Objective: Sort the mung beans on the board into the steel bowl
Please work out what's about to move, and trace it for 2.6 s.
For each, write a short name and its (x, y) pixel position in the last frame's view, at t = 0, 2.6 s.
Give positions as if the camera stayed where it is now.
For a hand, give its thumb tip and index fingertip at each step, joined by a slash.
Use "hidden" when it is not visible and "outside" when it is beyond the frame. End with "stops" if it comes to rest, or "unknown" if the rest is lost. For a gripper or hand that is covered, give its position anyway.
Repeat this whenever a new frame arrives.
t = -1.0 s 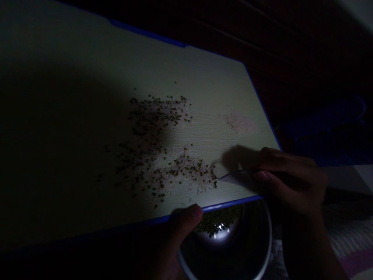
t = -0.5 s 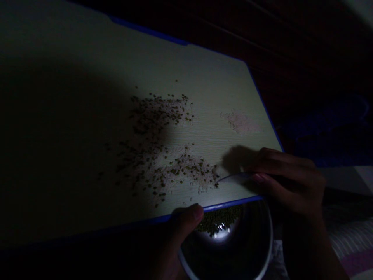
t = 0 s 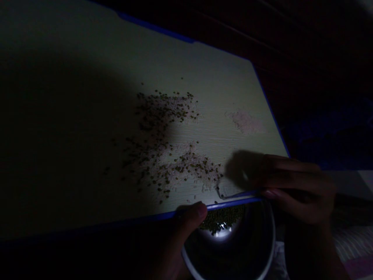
clear plastic scraper: (238, 191) (228, 194)
right hand: (258, 189)/(250, 193) (250, 190)/(242, 187)

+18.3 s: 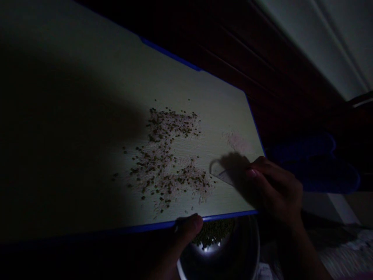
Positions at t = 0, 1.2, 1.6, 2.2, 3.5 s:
clear plastic scraper: (226, 173) (229, 191) (229, 196) (228, 198) (227, 172)
right hand: (247, 170)/(244, 174) (247, 186)/(243, 189) (242, 191)/(240, 192) (247, 195)/(241, 196) (246, 178)/(243, 178)

